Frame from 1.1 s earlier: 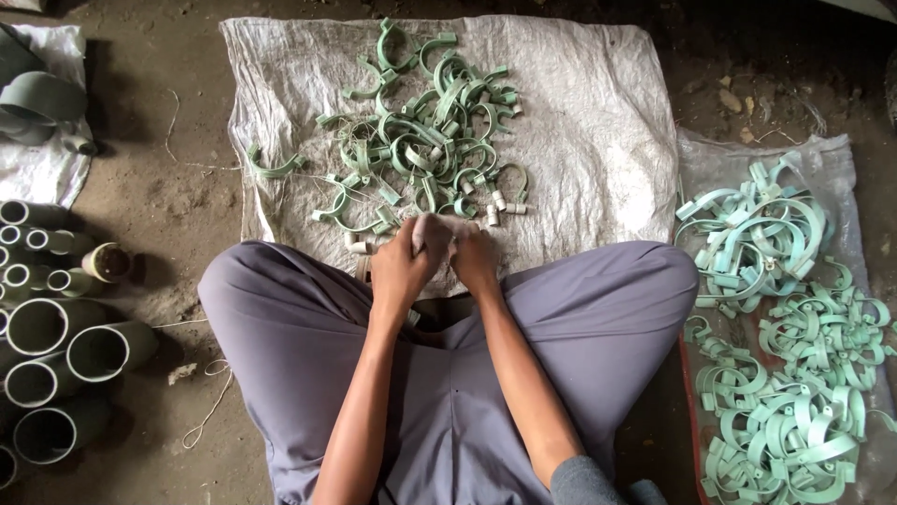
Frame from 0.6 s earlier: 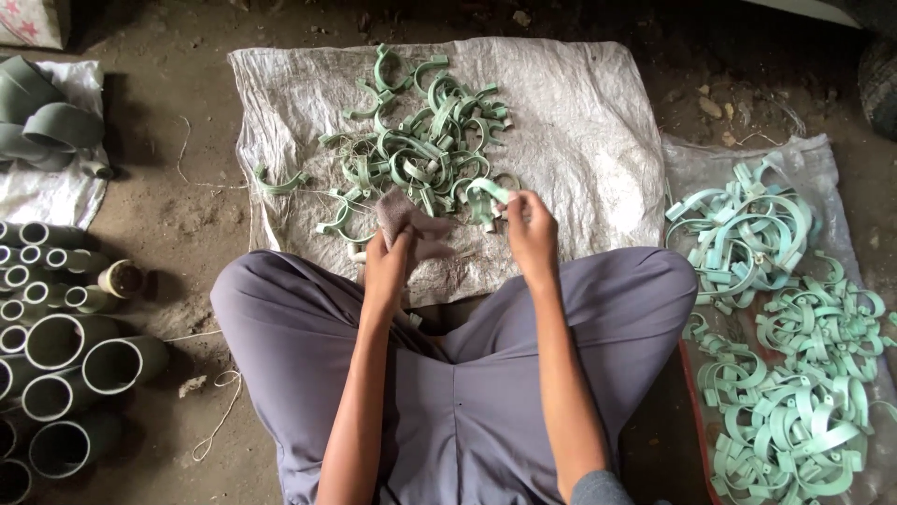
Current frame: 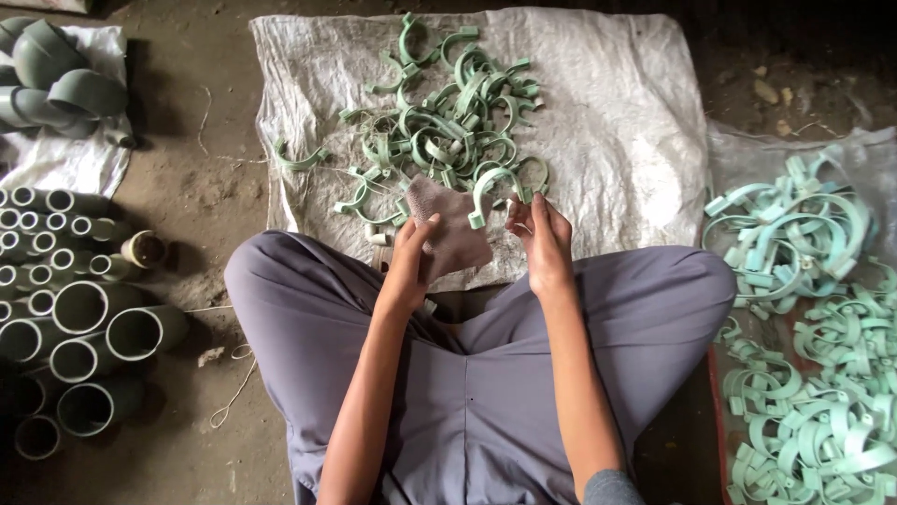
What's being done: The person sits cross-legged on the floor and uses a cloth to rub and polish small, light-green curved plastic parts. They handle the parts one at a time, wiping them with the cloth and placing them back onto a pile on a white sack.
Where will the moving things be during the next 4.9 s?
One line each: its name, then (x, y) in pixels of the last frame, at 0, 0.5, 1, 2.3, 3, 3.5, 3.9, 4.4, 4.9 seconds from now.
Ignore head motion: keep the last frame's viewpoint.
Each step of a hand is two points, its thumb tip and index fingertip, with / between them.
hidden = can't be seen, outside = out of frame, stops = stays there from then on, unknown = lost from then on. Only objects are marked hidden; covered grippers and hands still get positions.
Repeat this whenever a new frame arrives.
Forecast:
pinkish-brown cloth: (448, 231) (430, 213) (456, 215) (455, 226) (450, 238) (452, 240) (437, 226) (453, 237) (445, 231)
light-green curved plastic clamp: (495, 180) (474, 186) (504, 190) (485, 202) (484, 204) (480, 207) (465, 212) (438, 246) (418, 243)
left hand: (442, 212)/(431, 209) (453, 216)/(437, 218) (444, 227)/(452, 235) (462, 238)/(456, 239) (447, 250)/(458, 243) (450, 243)/(451, 254) (436, 232)/(436, 245) (449, 242)/(451, 232) (441, 234)/(437, 230)
right hand: (537, 193)/(513, 197) (513, 206)/(497, 198) (523, 204)/(507, 207) (511, 210)/(491, 214) (507, 213)/(484, 212) (503, 217)/(480, 213) (475, 223)/(454, 216) (475, 223)/(471, 194) (472, 248)/(454, 243)

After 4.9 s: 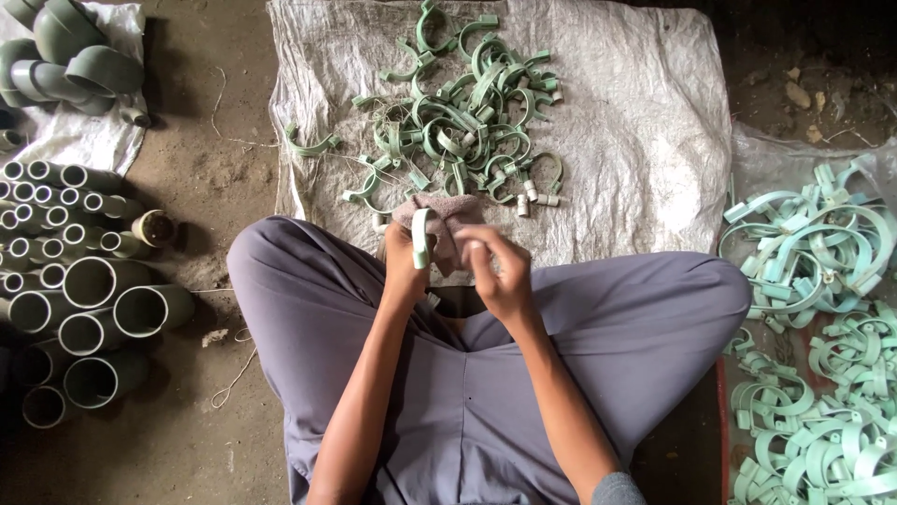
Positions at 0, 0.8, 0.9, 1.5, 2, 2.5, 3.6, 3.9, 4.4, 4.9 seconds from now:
pinkish-brown cloth: (448, 224) (439, 215) (436, 214) (446, 240) (455, 263) (462, 270) (464, 245) (464, 248) (473, 276) (472, 228)
light-green curved plastic clamp: (421, 236) (450, 233) (454, 234) (460, 243) (470, 254) (471, 254) (477, 274) (487, 276) (500, 259) (505, 221)
left hand: (444, 228)/(440, 224) (447, 235)/(457, 223) (443, 236)/(452, 232) (450, 249)/(441, 265) (456, 257)/(462, 257) (469, 255)/(484, 245) (463, 256)/(470, 257) (463, 264)/(457, 271) (474, 253)/(470, 266) (480, 247)/(476, 239)
right hand: (474, 244)/(456, 237) (470, 234)/(455, 215) (459, 237)/(444, 226) (447, 242)/(456, 211) (463, 229)/(463, 214) (473, 226)/(463, 211) (471, 230)/(469, 212) (479, 225)/(489, 245) (506, 217)/(513, 254) (526, 210)/(503, 213)

